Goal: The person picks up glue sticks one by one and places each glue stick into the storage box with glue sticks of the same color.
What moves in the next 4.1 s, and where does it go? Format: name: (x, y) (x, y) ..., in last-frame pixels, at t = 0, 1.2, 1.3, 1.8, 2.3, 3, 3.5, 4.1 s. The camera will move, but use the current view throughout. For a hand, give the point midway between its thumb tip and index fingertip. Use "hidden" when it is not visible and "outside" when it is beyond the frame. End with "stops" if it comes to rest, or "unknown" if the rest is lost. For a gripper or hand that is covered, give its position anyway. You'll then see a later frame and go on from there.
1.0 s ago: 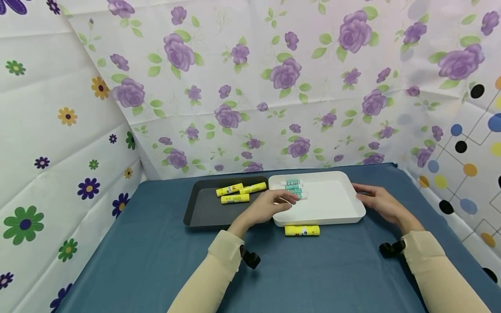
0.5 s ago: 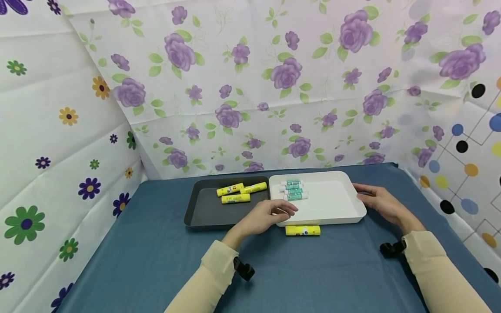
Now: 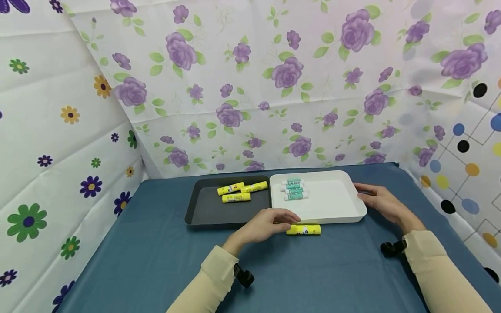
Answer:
yellow glue stick: (304, 230) (305, 235) (305, 236) (306, 241) (306, 244) (305, 241) (288, 222) (260, 201)
left hand: (292, 222) (293, 232) (293, 232) (295, 237) (297, 241) (295, 237) (280, 219) (252, 200)

